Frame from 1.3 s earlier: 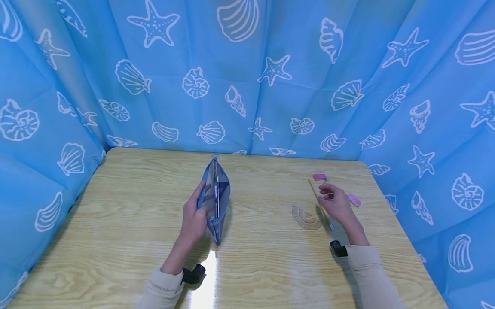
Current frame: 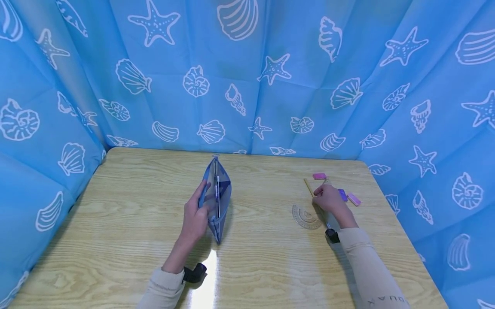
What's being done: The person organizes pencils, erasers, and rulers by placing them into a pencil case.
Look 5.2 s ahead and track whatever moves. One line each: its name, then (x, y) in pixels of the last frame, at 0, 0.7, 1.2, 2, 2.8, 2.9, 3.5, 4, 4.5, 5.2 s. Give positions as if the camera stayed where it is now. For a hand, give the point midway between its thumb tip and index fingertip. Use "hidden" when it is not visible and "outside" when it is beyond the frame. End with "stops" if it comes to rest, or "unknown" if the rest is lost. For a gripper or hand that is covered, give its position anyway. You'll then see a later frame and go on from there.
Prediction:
yellow pencil: (316, 200) (318, 205) (317, 203) (309, 202) (294, 200) (291, 201) (275, 201) (265, 187) (258, 179) (251, 168)
right hand: (316, 196) (316, 193) (316, 189) (312, 188) (299, 187) (296, 187) (282, 186) (272, 177) (265, 171) (259, 160)

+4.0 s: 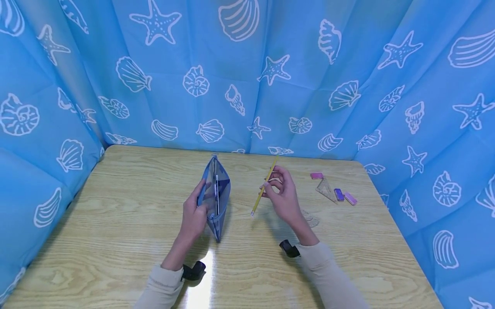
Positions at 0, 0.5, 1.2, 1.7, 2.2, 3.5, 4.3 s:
yellow pencil: (265, 185) (258, 177) (251, 166) (232, 174) (225, 181) (224, 183) (217, 191)
right hand: (270, 176) (264, 169) (258, 158) (239, 165) (230, 172) stops

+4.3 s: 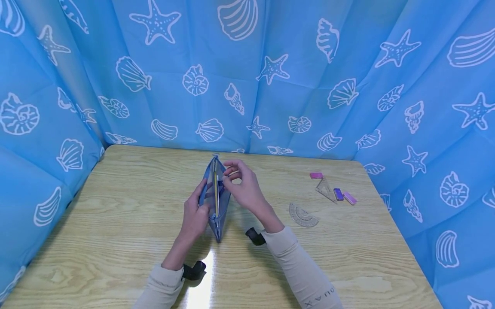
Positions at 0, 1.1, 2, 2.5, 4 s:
right hand: (228, 170) (253, 196) (287, 205) (301, 213) (300, 214)

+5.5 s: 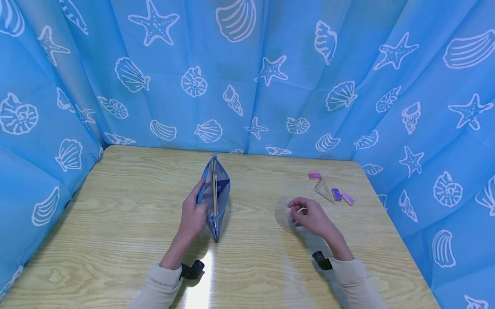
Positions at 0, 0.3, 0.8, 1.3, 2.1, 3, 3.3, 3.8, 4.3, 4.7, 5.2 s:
clear plastic protractor: (287, 215) (282, 212) (275, 209) (267, 207) (253, 192) (238, 177) (233, 176) (227, 177) (220, 181) (217, 185) hidden
right hand: (292, 208) (289, 204) (282, 201) (275, 198) (263, 184) (246, 172) (240, 169) (236, 170) (230, 172) (224, 176) (227, 177)

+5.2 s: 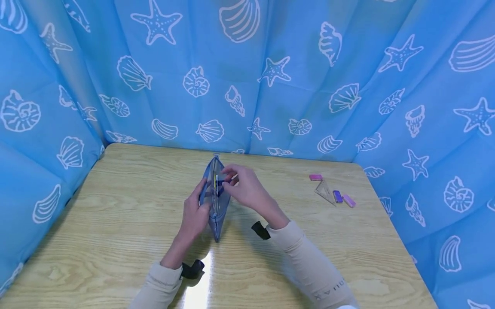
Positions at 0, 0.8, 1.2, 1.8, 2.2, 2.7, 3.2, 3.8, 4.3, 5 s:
pink eraser: (316, 177) (316, 177) (316, 177) (316, 177) (317, 178) (316, 177) (311, 177) (303, 175) (295, 179) (287, 183)
right hand: (228, 178) (285, 191) (304, 194) (319, 181) (319, 178) (316, 179) (310, 179) (304, 176) (297, 180) (290, 184)

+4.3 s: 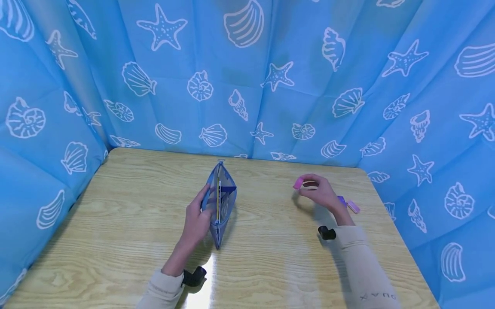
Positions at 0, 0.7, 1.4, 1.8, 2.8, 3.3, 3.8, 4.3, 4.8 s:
pink eraser: (299, 184) (291, 188) (268, 196) (257, 195) (234, 191) (226, 189) (220, 201) (218, 205) (218, 205)
right hand: (301, 184) (293, 189) (272, 196) (261, 195) (238, 191) (231, 190) (224, 197) (234, 191) (256, 193)

